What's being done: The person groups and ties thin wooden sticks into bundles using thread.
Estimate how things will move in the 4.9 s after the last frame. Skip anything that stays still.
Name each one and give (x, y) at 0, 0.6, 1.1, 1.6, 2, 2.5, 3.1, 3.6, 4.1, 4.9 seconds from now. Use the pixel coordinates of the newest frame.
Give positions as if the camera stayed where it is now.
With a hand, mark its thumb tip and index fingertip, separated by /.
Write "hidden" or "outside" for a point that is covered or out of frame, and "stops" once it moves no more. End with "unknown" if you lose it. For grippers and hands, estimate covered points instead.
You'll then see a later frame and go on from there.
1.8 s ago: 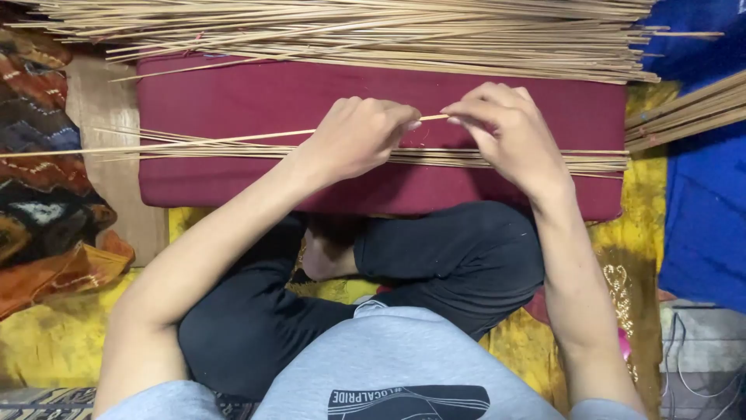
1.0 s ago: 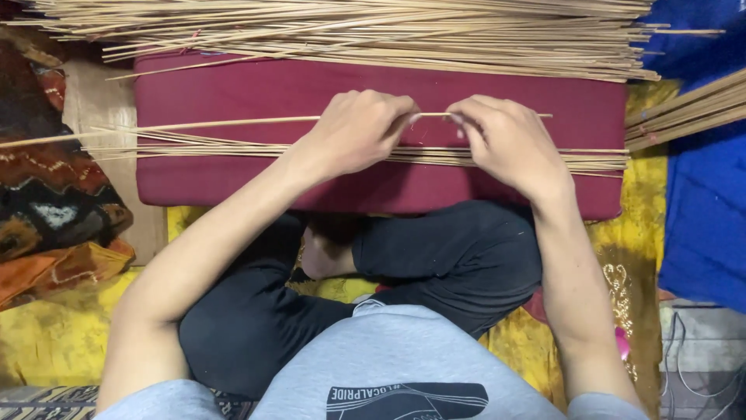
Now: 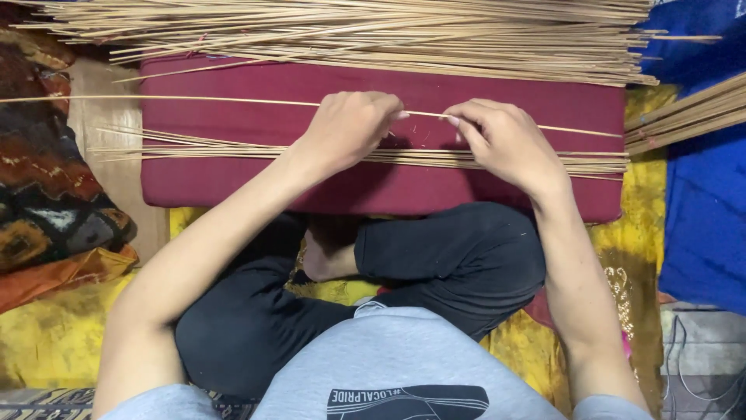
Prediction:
long thin wooden stick: (305, 104) (337, 119) (362, 118) (386, 133) (379, 124) (408, 132) (460, 132) (505, 141) (508, 157) (524, 162)
left hand: (390, 117)/(390, 121) (382, 134)/(392, 132) (380, 133)/(385, 132) (397, 135)/(401, 150) (384, 125)/(386, 141) (393, 132)/(406, 141) (378, 136)/(393, 141) (364, 127)/(380, 132) (385, 143)/(396, 139) (377, 136)/(390, 141)
right hand: (458, 125)/(443, 124) (457, 125)/(444, 129) (462, 126)/(451, 134) (448, 141)/(428, 149) (459, 138)/(437, 135) (439, 139)/(431, 148) (442, 135)/(433, 141) (450, 133)/(445, 144) (440, 143)/(428, 152) (436, 143)/(420, 143)

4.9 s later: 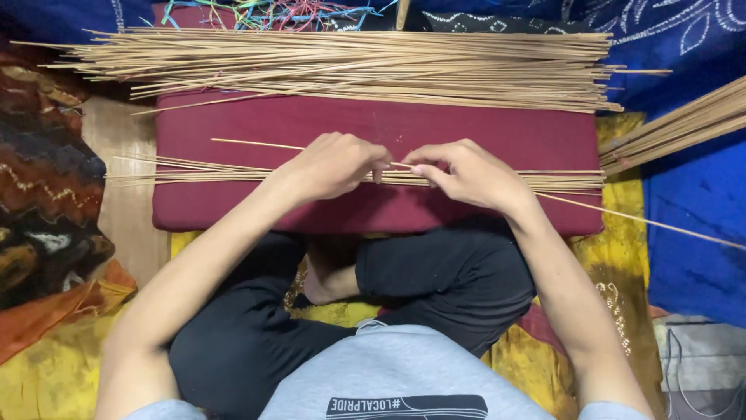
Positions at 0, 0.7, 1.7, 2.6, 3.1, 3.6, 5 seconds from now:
long thin wooden stick: (504, 184) (521, 189) (567, 188) (569, 204) (570, 210) (565, 197) (461, 172)
left hand: (369, 165)/(381, 169) (381, 170)/(382, 183) (357, 159)/(367, 168) (361, 166)/(359, 177) (365, 167)/(365, 179) (345, 164)/(354, 171) (307, 137)/(323, 134)
right hand: (423, 169)/(408, 170) (410, 173)/(397, 174) (420, 165)/(414, 172) (405, 170)/(403, 182) (402, 175)/(392, 182) (403, 168)/(385, 170) (396, 163)/(385, 162)

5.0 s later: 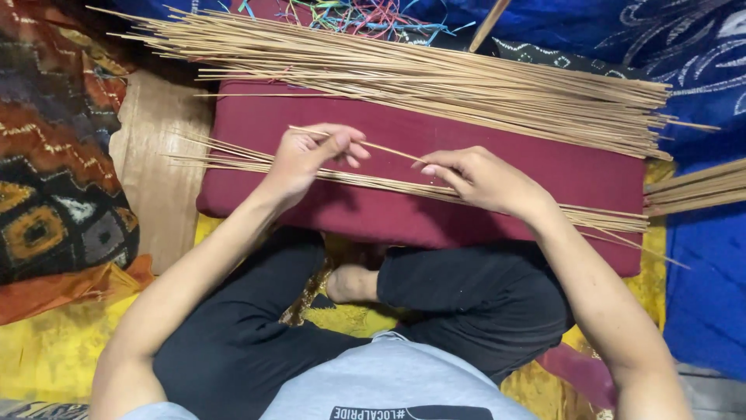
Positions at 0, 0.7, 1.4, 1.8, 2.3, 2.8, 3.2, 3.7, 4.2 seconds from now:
long thin wooden stick: (495, 186) (470, 169) (425, 174) (406, 165) (365, 150) (330, 166) (345, 160) (332, 164) (302, 141)
left hand: (349, 135)/(362, 133) (378, 157)/(393, 153) (400, 176)/(414, 173) (396, 167)/(409, 167) (392, 156)/(405, 157) (409, 172)/(420, 173) (409, 161)/(422, 164) (410, 167)/(424, 164) (406, 151)/(420, 150)
right hand: (431, 170)/(418, 168) (431, 168)/(417, 167) (423, 176)/(405, 175) (432, 171)/(416, 170) (436, 160)/(422, 160) (432, 167)/(418, 169) (442, 160)/(431, 161) (445, 161)/(434, 163) (463, 159)/(452, 162)

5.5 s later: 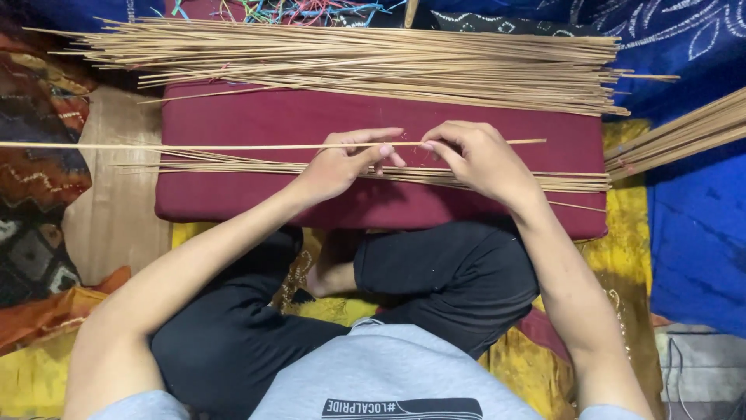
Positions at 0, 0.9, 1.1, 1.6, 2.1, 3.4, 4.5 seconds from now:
long thin wooden stick: (239, 147) (237, 151) (213, 145) (201, 147) (190, 158) (172, 160) (171, 187)
left hand: (392, 151)/(405, 133) (385, 151)/(394, 149) (380, 150)/(377, 154) (377, 157)/(373, 157) (382, 152)/(388, 157) (395, 153)/(380, 158) (404, 145)/(407, 147)
right hand: (434, 149)/(422, 149) (442, 149)/(429, 151) (449, 149)/(436, 150) (445, 152)/(432, 153) (447, 146)/(436, 146) (444, 152)/(429, 148) (452, 126)/(445, 114)

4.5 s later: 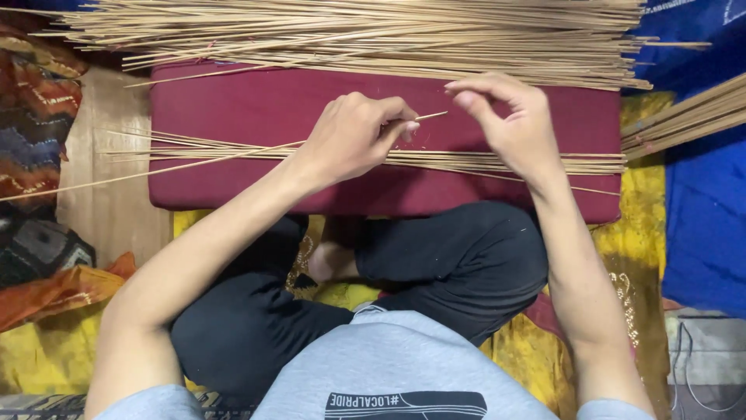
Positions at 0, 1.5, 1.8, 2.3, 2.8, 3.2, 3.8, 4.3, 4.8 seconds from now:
long thin wooden stick: (157, 171) (279, 131) (290, 117) (304, 123) (328, 120) (343, 118) (353, 120) (376, 122) (384, 118)
left hand: (407, 124)/(410, 126) (393, 128)/(401, 129) (388, 134)/(398, 132) (394, 138)/(405, 131) (382, 132)/(392, 130) (389, 130)/(394, 126) (394, 130)/(395, 132) (393, 125)/(394, 134) (391, 124)/(398, 127)
right hand: (460, 103)/(452, 89) (463, 127)/(449, 123) (453, 138)/(438, 134) (442, 141)/(426, 137) (453, 128)/(433, 128) (444, 133)/(426, 131) (439, 138)/(422, 135) (441, 132)/(422, 125) (439, 129)/(420, 121)

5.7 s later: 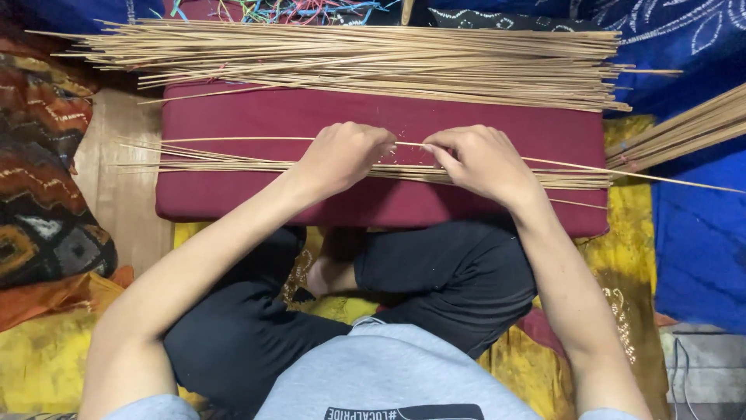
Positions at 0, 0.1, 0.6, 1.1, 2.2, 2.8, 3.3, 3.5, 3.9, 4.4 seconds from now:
long thin wooden stick: (434, 146) (458, 148) (469, 147) (478, 163) (552, 185) (555, 191) (554, 189) (563, 188) (565, 174) (556, 173)
left hand: (382, 147)/(387, 151) (382, 144)/(386, 150) (379, 139)/(382, 143) (389, 153)/(394, 159) (372, 162)/(387, 167) (360, 163)/(375, 168) (353, 160)/(372, 161) (361, 170)/(382, 172) (348, 169)/(373, 173) (343, 168)/(355, 176)
right hand: (437, 150)/(431, 156) (438, 151)/(431, 159) (444, 148)/(431, 151) (424, 157)/(415, 161) (440, 175)/(408, 172) (434, 175)/(406, 169) (435, 170)/(407, 161) (416, 175)/(397, 172) (425, 173)/(399, 168) (421, 173)/(402, 166)

